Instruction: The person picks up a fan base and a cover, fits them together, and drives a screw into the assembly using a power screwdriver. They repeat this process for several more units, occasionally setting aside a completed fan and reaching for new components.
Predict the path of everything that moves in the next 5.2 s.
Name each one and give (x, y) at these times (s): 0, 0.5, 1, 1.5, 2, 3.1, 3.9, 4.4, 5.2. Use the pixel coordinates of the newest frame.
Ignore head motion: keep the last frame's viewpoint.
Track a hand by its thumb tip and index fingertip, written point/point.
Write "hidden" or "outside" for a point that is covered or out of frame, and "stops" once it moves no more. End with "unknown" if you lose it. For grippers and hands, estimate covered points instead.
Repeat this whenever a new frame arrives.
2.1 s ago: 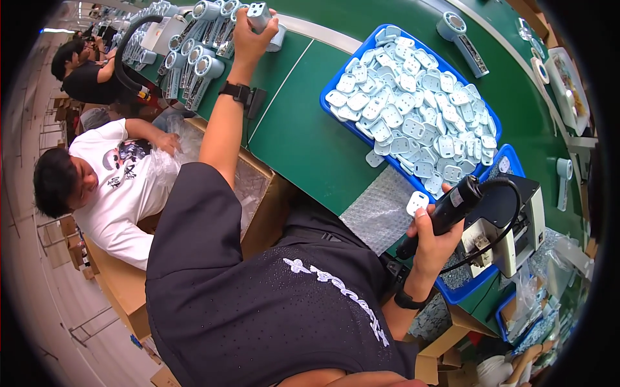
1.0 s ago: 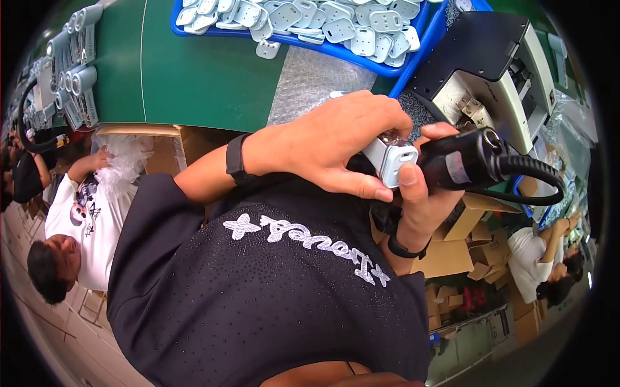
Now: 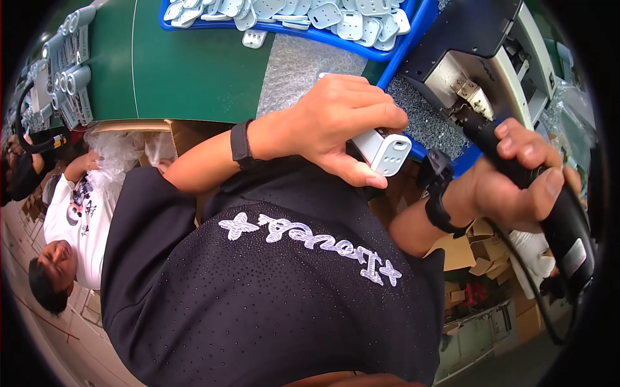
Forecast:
black power screwdriver: (542, 198) (539, 206) (465, 250) (471, 240) (523, 240) (487, 260) (479, 277) (464, 262) (485, 185)
light blue handheld fan body: (368, 135) (369, 134) (367, 131) (376, 137) (381, 144) (380, 147) (379, 148) (380, 148) hidden
light blue plastic cover: (391, 156) (396, 154) (400, 149) (406, 153) (409, 162) (413, 164) (407, 163) (410, 162) hidden
left hand: (381, 189)/(393, 127) (383, 189)/(396, 123) (385, 188)/(398, 119) (388, 191)/(404, 124) (392, 192)/(421, 141) (402, 192)/(431, 145) (393, 195)/(418, 139) (396, 196)/(422, 140) unknown
right hand: (558, 209)/(563, 171) (556, 240)/(575, 190) unknown

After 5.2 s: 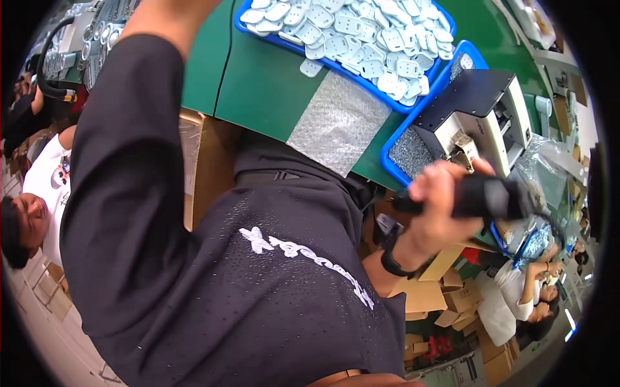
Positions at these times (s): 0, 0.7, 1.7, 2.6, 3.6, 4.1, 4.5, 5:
black power screwdriver: (470, 197) (278, 121) (432, 118) (451, 203) (479, 235) (507, 253) (497, 232) (491, 240)
light blue handheld fan body: hidden hidden (113, 47) (370, 146) (367, 120) (388, 149) (391, 156) (395, 157)
light blue plastic cover: (311, 68) (291, 79) (360, 105) (396, 159) (384, 116) (410, 156) (416, 163) (419, 165)
left hand: outside outside (108, 50)/(101, 39) (388, 190)/(395, 144) (377, 127)/(384, 115) (407, 173)/(405, 142) (404, 194)/(408, 149) (403, 200)/(409, 153)
right hand: (439, 172)/(471, 155) (289, 123)/(287, 86) (379, 110)/(410, 72) (403, 196)/(436, 163) (498, 283)/(519, 265) (534, 293)/(543, 269) (515, 257)/(526, 232) (527, 283)/(540, 254)

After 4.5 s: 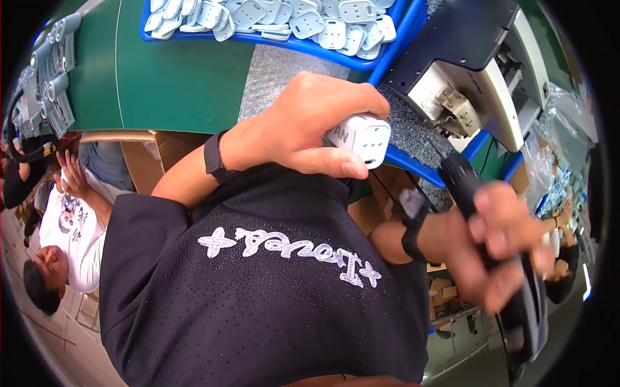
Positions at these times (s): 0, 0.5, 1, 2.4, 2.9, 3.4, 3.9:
black power screwdriver: (496, 242) (488, 246) (479, 246) (491, 245) (485, 242) (457, 258) (381, 203)
light blue handheld fan body: (344, 131) (352, 129) (357, 132) (357, 135) (353, 137) (280, 122) hidden
light blue plastic cover: (371, 143) (379, 144) (389, 148) (389, 151) (385, 153) (333, 164) hidden
left hand: (361, 187)/(374, 110) (363, 192)/(377, 115) (364, 198)/(382, 123) (362, 201)/(380, 122) (353, 204)/(375, 127) (307, 151)/(330, 112) unknown
right hand: (514, 284)/(535, 254) (521, 319)/(547, 287) (507, 370)/(548, 342) unknown

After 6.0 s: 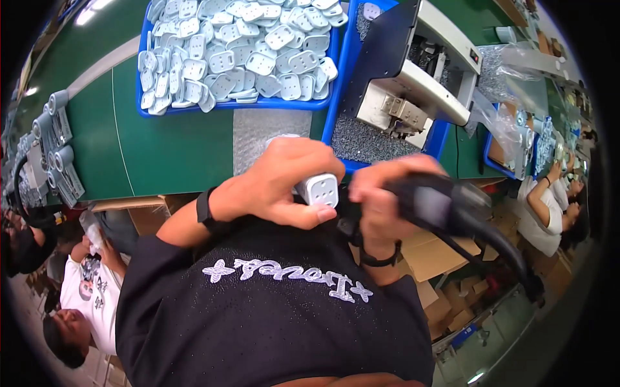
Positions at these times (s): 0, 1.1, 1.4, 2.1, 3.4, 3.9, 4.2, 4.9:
black power screwdriver: (431, 203) (435, 257) (411, 236) (479, 163) (453, 190) (301, 44) (355, 31) (386, 89)
light blue handheld fan body: (305, 179) (322, 180) (329, 184) (322, 180) (247, 138) outside outside outside
light blue plastic cover: (323, 192) (341, 185) (349, 186) (341, 185) (283, 146) hidden hidden hidden
left hand: (329, 217)/(335, 173) (335, 230)/(345, 168) (338, 231)/(347, 169) (333, 235)/(347, 166) (263, 152)/(262, 116) outside unknown
right hand: (372, 194)/(405, 158) (489, 366)/(522, 323) (473, 345)/(523, 287) (508, 197)/(510, 132) (515, 260)/(523, 156) (285, 65)/(303, 20) (316, 43)/(333, 4) (340, 93)/(358, 51)

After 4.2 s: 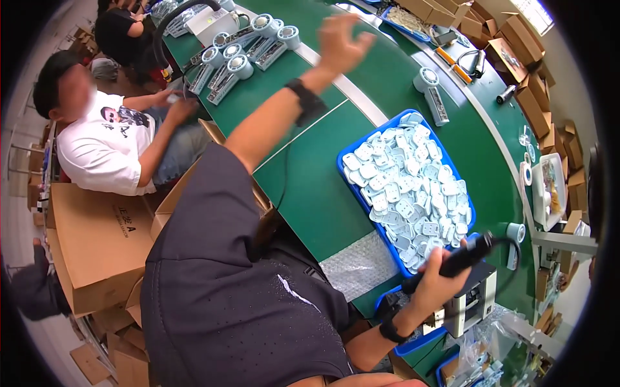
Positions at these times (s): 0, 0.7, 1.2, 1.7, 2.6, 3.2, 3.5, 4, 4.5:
black power screwdriver: (455, 263) (439, 300) (424, 339) (429, 372) (433, 373) (421, 359) (419, 360) (452, 355) (415, 364)
light blue handheld fan body: hidden (255, 25) (385, 291) (387, 300) (379, 301) (382, 309) (380, 311) (386, 308) (388, 307)
light blue plastic cover: hidden (416, 282) (394, 322) (386, 312) (383, 314) (388, 321) (386, 321) (392, 319) (393, 319)
left hand: (371, 37)/(361, 18) (268, 28)/(257, 12) (354, 335)/(406, 280) (383, 323)/(400, 299) (374, 336)/(397, 308) (375, 342)/(401, 314) (372, 344)/(399, 316) (376, 336)/(402, 313) (384, 330)/(400, 313)
right hand: (439, 251)/(462, 241) (425, 283)/(447, 272) (403, 324)/(425, 311) (427, 365)/(443, 353) (446, 382)/(464, 364) outside/(477, 373) outside/(468, 379) (464, 373)/(472, 352) outside/(466, 382)

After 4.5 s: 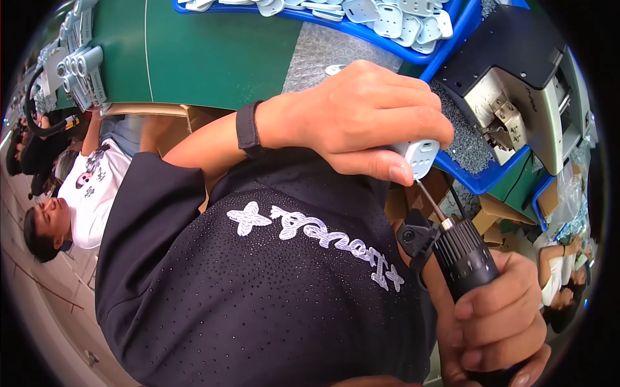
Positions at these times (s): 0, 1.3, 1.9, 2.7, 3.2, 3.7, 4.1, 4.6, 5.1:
black power screwdriver: (475, 281) outside (431, 5) (483, 268) (490, 285) (532, 283) (494, 282) (481, 268) (540, 250)
light blue handheld fan body: hidden hidden hidden (223, 116) (392, 130) (391, 123) (399, 126) (397, 129) (404, 130)
light blue plastic cover: hidden hidden hidden (453, 145) (429, 174) (417, 155) (425, 156) (424, 156) (431, 157)

